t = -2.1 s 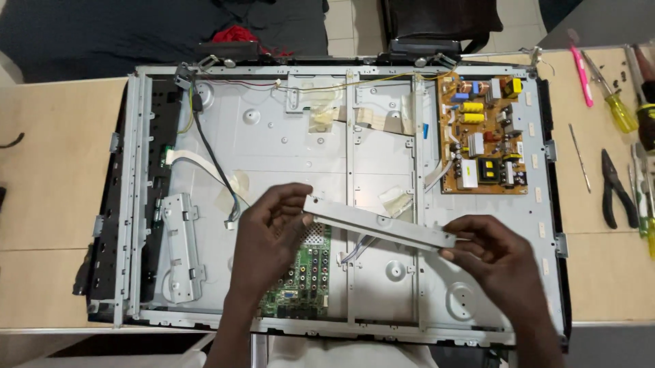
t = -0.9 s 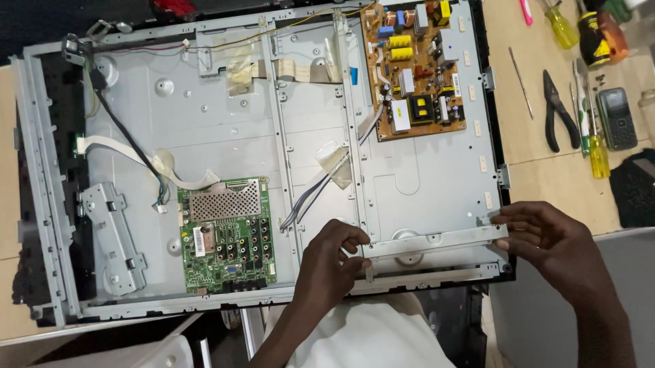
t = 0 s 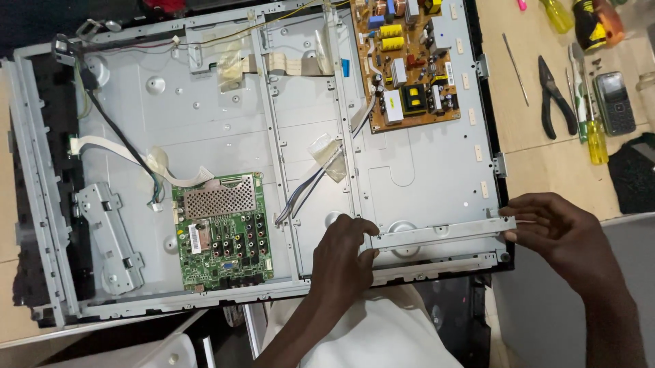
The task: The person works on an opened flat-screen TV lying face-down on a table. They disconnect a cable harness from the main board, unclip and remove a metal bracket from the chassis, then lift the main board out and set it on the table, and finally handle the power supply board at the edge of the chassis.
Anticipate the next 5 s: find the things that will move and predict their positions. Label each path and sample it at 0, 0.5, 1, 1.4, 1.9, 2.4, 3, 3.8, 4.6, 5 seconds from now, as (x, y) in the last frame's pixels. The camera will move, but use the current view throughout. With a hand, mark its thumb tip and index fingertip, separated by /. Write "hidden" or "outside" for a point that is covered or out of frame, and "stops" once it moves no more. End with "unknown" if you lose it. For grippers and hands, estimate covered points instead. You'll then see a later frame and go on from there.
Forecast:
narrow metal bracket: (442, 232) (440, 229) (435, 226) (438, 229) (435, 229) (435, 223) (432, 205) (426, 208) stops
left hand: (371, 256)/(374, 235) (370, 253)/(373, 235) (370, 251)/(373, 232) (374, 254)/(376, 235) (370, 252)/(373, 233) (371, 244)/(376, 226) (365, 228)/(369, 207) (347, 248)/(342, 225) (179, 288)/(176, 290) (123, 252)/(80, 239)
right hand: (506, 239)/(511, 208) (502, 236)/(507, 204) (504, 228)/(505, 198) (508, 231)/(508, 202) (506, 231)/(507, 207) (508, 226)/(510, 200) (501, 202)/(503, 176) (550, 220)/(562, 202) (267, 253)/(263, 244) (180, 264)/(182, 253)

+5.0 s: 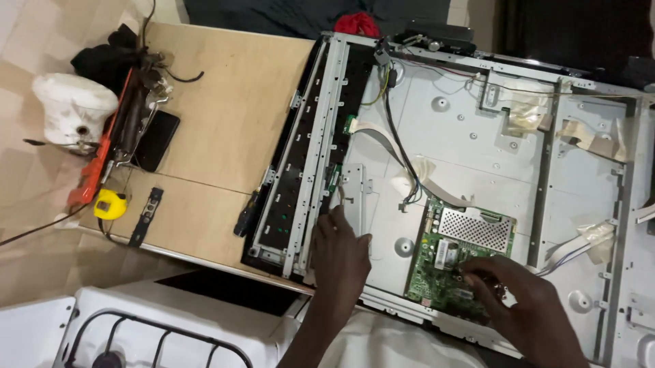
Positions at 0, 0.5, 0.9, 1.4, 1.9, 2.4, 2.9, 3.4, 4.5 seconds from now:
wide metal bracket with tabs: (352, 202) (362, 207) (432, 233) (478, 256) (611, 332) outside outside outside outside
left hand: (368, 237)/(342, 210) (375, 226)/(359, 204) (387, 233)/(404, 230) (419, 259)/(452, 249) (562, 326)/(577, 318) outside outside outside outside
right hand: (468, 282)/(464, 271) (469, 281)/(465, 272) (474, 258)/(484, 226) (507, 294)/(519, 239) outside/(636, 350) outside outside outside outside

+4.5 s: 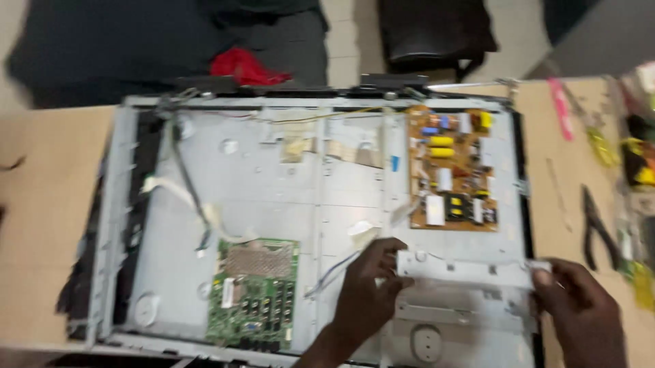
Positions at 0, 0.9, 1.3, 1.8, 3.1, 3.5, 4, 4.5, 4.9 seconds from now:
wide metal bracket with tabs: (471, 272) (288, 285) (275, 272) (270, 264) (246, 173) (248, 176) (249, 176) (251, 173) (257, 170)
left hand: (414, 276)/(405, 252) (216, 281)/(224, 272) (206, 270)/(212, 269) (204, 262)/(209, 254) (223, 196)/(204, 172) (226, 204)/(207, 175) (225, 203)/(206, 173) (227, 201)/(208, 164) (229, 198)/(221, 169)
right hand: (539, 275)/(539, 271) (437, 253)/(481, 227) (422, 212)/(460, 182) (430, 218)/(463, 190) (395, 205)/(402, 215) (392, 205)/(397, 211) (397, 206)/(394, 220) (399, 193)/(398, 203) (403, 194)/(407, 196)

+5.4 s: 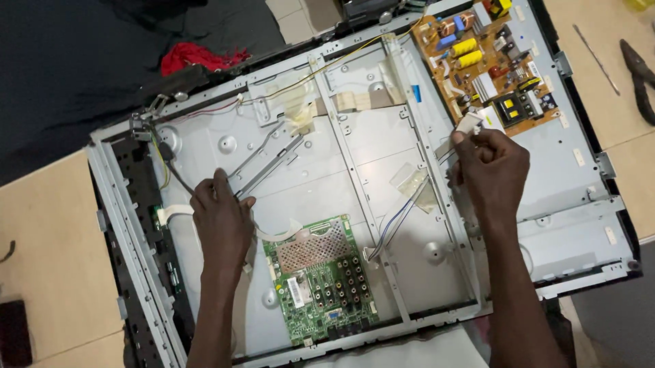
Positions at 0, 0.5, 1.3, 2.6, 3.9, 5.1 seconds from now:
green main board: (320, 280) (320, 280) (320, 280) (320, 280) (323, 278) (337, 290)
white and blue cable harness: (421, 187) (417, 189) (412, 193) (405, 198) (416, 183) (416, 183)
left hand: (250, 196)/(220, 175) (243, 206)/(211, 178) (222, 324)/(216, 296) (260, 333)/(257, 308) (279, 325)/(287, 329) (257, 341)/(275, 335)
right hand: (454, 136)/(460, 141) (471, 138)/(467, 151) (364, 268)/(358, 245) (358, 266)/(359, 244) (305, 236)/(312, 223) (319, 233)/(330, 246)

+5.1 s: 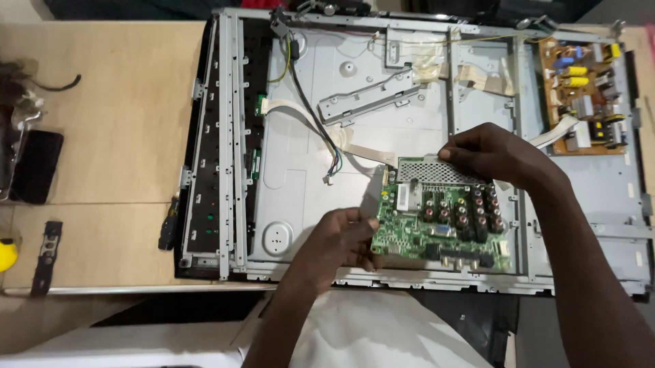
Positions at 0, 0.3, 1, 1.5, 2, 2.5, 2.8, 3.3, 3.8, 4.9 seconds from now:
green main board: (442, 213) (436, 203) (409, 198) (400, 206) (403, 216) (399, 217) (399, 217) (399, 218) (406, 212) (398, 215)
left hand: (380, 221)/(381, 230) (368, 209)/(366, 216) (356, 224)/(355, 224) (352, 233)/(354, 233) (349, 242)/(356, 243) (347, 247)/(349, 251) (352, 250)/(343, 248) (348, 248)/(353, 257) (354, 239)/(358, 243) (355, 229)/(352, 243)
right hand: (447, 157)/(449, 174) (445, 155)/(452, 170) (408, 146)/(414, 157) (402, 156)/(405, 163) (402, 170)/(405, 166) (399, 179)/(399, 174) (399, 176)/(402, 171) (399, 171)/(401, 166) (407, 162)/(410, 157) (404, 153)/(404, 156)

